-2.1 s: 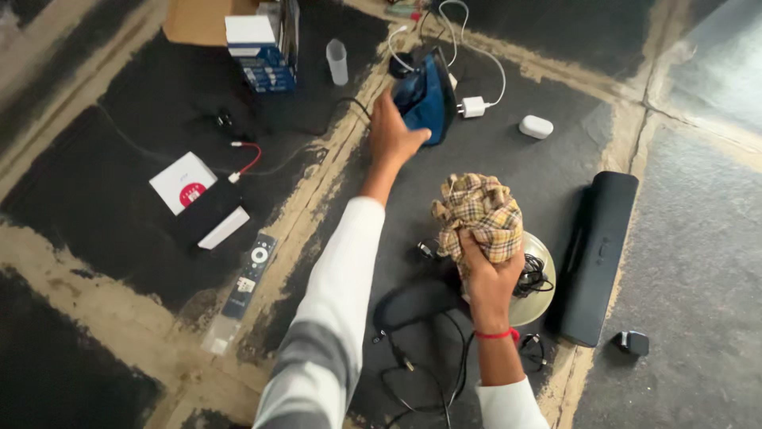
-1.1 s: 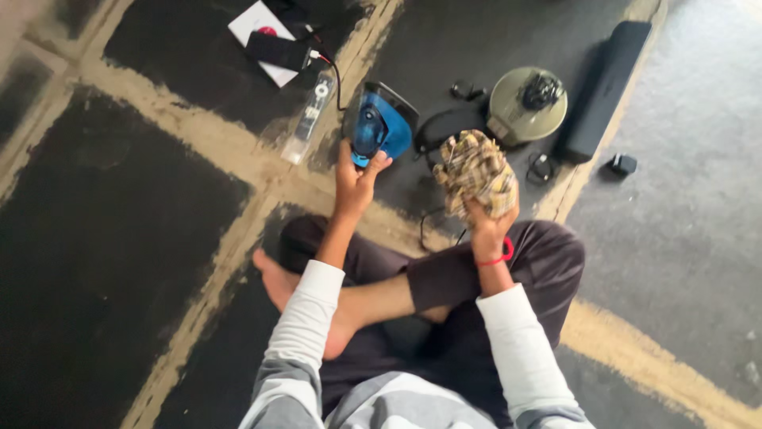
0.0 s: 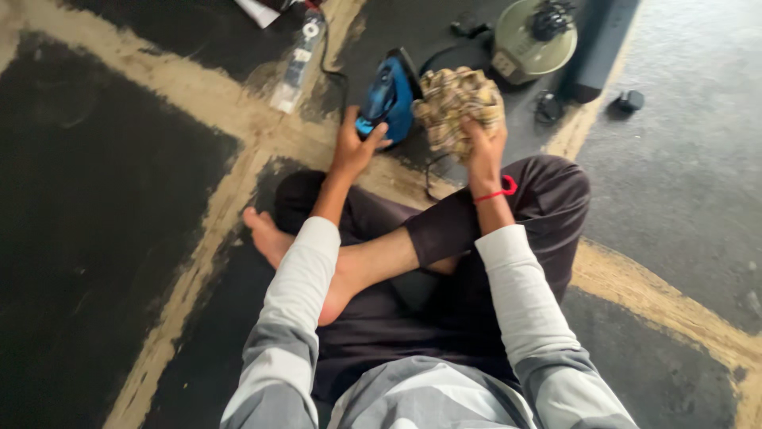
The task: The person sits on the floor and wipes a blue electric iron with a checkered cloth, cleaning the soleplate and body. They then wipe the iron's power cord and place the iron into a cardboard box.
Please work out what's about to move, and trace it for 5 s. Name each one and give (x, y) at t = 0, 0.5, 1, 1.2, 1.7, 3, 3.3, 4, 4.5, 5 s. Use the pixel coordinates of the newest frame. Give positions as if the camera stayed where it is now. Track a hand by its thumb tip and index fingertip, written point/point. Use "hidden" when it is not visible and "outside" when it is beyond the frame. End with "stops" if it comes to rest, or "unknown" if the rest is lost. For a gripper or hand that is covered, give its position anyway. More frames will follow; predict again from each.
blue electric iron: (392, 98) (382, 113) (380, 119) (376, 121) (364, 114) (360, 110) (360, 113) (358, 111) (359, 102) (352, 97)
beige checkered cloth: (460, 108) (448, 126) (450, 122) (438, 133) (427, 104) (388, 96) (392, 111) (396, 121) (400, 79) (390, 95)
left hand: (384, 126)/(372, 110) (376, 129)/(358, 118) (357, 136)/(329, 107) (352, 115)/(323, 102) (333, 84)/(343, 112) (334, 95)/(335, 115) (334, 93)/(331, 116) (323, 89)/(332, 115) (350, 94)/(343, 80) (343, 84)/(339, 73)
right hand: (467, 118)/(472, 98) (451, 135)/(457, 112) (449, 150)/(466, 113) (443, 156)/(450, 118) (430, 138)/(448, 93) (397, 128)/(390, 85) (395, 130)/(387, 91) (398, 130)/(394, 98) (411, 96)/(399, 49) (402, 103)/(386, 75)

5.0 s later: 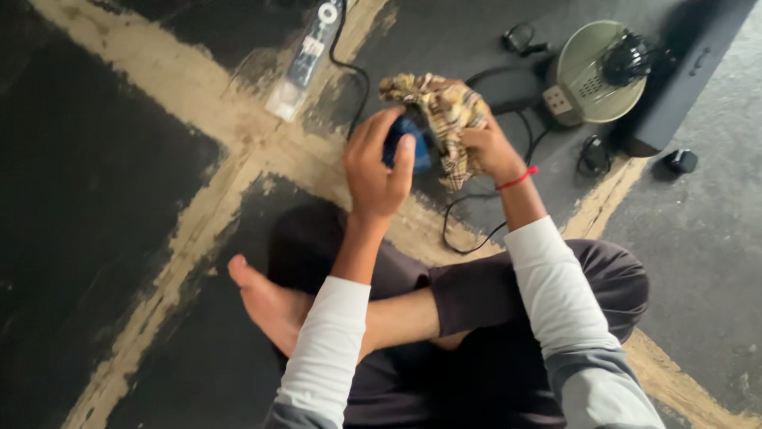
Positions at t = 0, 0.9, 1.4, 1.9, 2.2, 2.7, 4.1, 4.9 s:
blue electric iron: (408, 141) (411, 148) (403, 145) (410, 150) (408, 152) (409, 154) (391, 131) (419, 146)
beige checkered cloth: (446, 119) (458, 182) (441, 191) (445, 190) (445, 191) (445, 195) (434, 200) (470, 186)
left hand: (407, 136)/(399, 111) (405, 141)/(392, 131) (412, 172)/(397, 123) (408, 184)/(407, 113) (408, 186)/(406, 116) (401, 177)/(402, 124) (429, 151)/(391, 132) (414, 205)/(415, 138)
right hand: (462, 136)/(446, 89) (447, 215)/(476, 169) (436, 199)/(464, 160) (442, 202)/(463, 158) (443, 205)/(461, 165) (449, 202)/(458, 161) (445, 208)/(435, 172) (482, 211)/(469, 164)

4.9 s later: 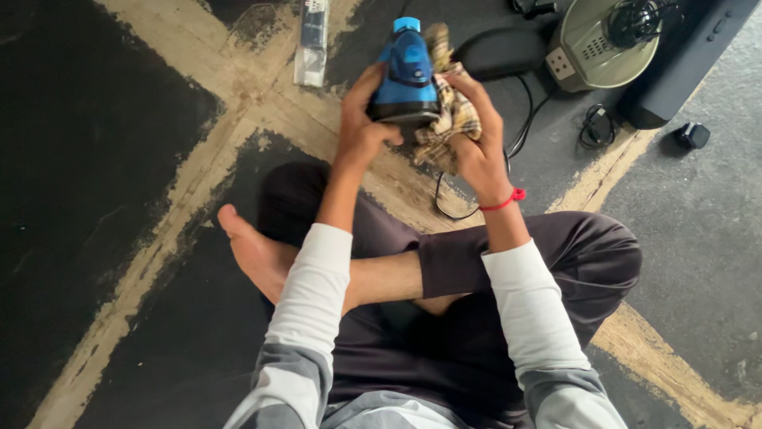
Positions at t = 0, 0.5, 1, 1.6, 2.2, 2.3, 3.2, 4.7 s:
blue electric iron: (405, 77) (405, 85) (396, 78) (376, 73) (414, 76) (414, 73) (408, 78) (402, 140)
beige checkered cloth: (448, 110) (446, 101) (439, 114) (468, 96) (459, 107) (460, 107) (446, 103) (526, 273)
left hand: (396, 134)/(400, 66) (394, 137)/(400, 70) (368, 137)/(377, 68) (335, 122)/(343, 81) (386, 123)/(408, 65) (387, 119)/(407, 62) (390, 114)/(400, 80) (399, 163)/(380, 115)
right hand: (460, 138)/(446, 84) (453, 152)/(445, 90) (413, 151)/(432, 77) (439, 125)/(458, 73) (421, 132)/(446, 74) (421, 129)/(448, 75) (424, 131)/(452, 67) (519, 268)/(556, 235)

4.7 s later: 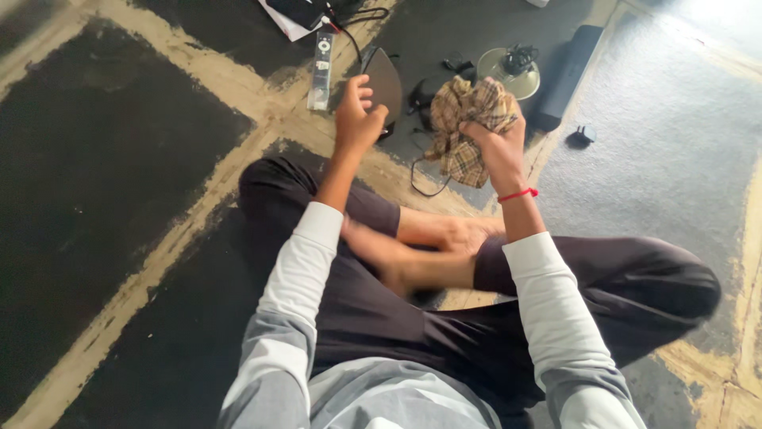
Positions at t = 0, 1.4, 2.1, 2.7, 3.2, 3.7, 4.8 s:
blue electric iron: (380, 91) (363, 59) (359, 56) (314, 57) (322, 58) (340, 57) (349, 84)
beige checkered cloth: (472, 126) (390, 63) (385, 62) (366, 56) (394, 80) (399, 92) (374, 73)
left hand: (380, 106)/(364, 75) (370, 85)/(350, 64) (372, 91)/(359, 68) (330, 77)/(326, 59) (304, 64)/(328, 51) (315, 81)/(312, 62) (364, 111)/(326, 75)
right hand: (466, 122)/(480, 88) (382, 43)/(382, 49) (385, 39)/(381, 45) (360, 87)/(362, 30) (392, 58)/(382, 65) (389, 70)/(376, 77) (360, 75)/(367, 58)

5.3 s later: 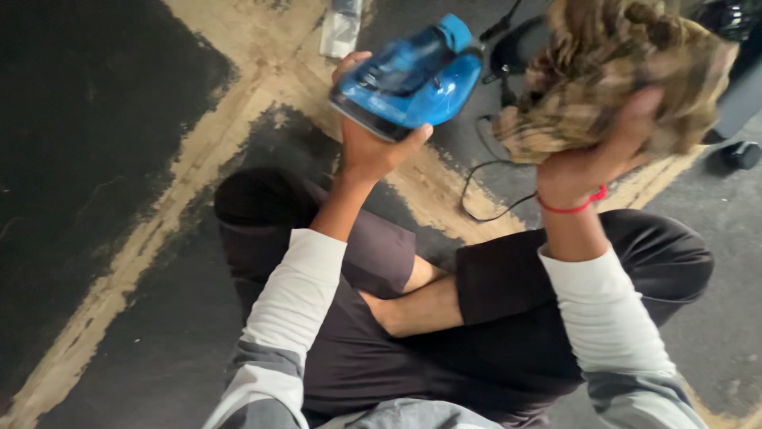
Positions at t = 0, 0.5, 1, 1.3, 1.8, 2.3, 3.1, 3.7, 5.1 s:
blue electric iron: (407, 81) (421, 110) (399, 109) (412, 111) (381, 87) (384, 81) (461, 86) (426, 142) (450, 115)
beige checkered cloth: (613, 77) (484, 78) (469, 89) (475, 100) (452, 107) (437, 108) (498, 123) (489, 172) (564, 93)
left hand: (426, 126)/(368, 60) (431, 141)/(390, 70) (430, 145)/(384, 69) (432, 143)/(397, 74) (419, 124)/(356, 67) (419, 115)/(357, 59) (430, 148)/(416, 86) (403, 125)/(398, 84) (434, 129)/(423, 109)
right hand: (640, 109)/(635, 48) (490, 46)/(475, 41) (444, 127)/(463, 73) (456, 122)/(462, 77) (431, 152)/(443, 87) (423, 116)/(436, 78) (446, 128)/(472, 78) (453, 188)/(450, 145) (523, 90)/(610, 38)

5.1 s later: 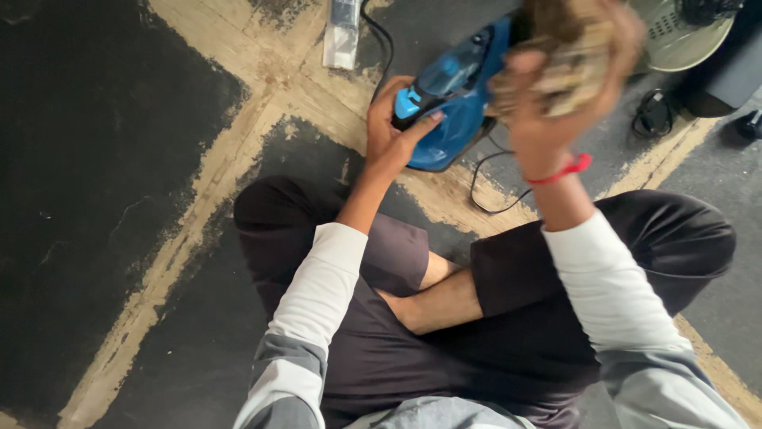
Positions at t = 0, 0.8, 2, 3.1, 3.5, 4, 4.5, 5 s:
blue electric iron: (455, 98) (433, 51) (380, 62) (425, 84) (439, 95) (456, 108) (433, 101) (429, 85)
beige checkered cloth: (560, 60) (472, 92) (446, 134) (465, 107) (500, 82) (492, 97) (472, 116) (475, 96)
left hand: (440, 113)/(429, 95) (436, 117)/(420, 83) (411, 105)/(401, 96) (430, 125)/(421, 115) (428, 132)/(425, 107) (422, 139)/(420, 124) (416, 129)/(417, 104) (412, 115)/(408, 91)
right hand: (520, 62)/(599, 2) (445, 115)/(484, 65) (473, 94)/(454, 94) (493, 88)/(484, 67) (535, 84)/(515, 60) (517, 87)/(497, 67) (490, 83)/(465, 68) (497, 90)/(488, 63)

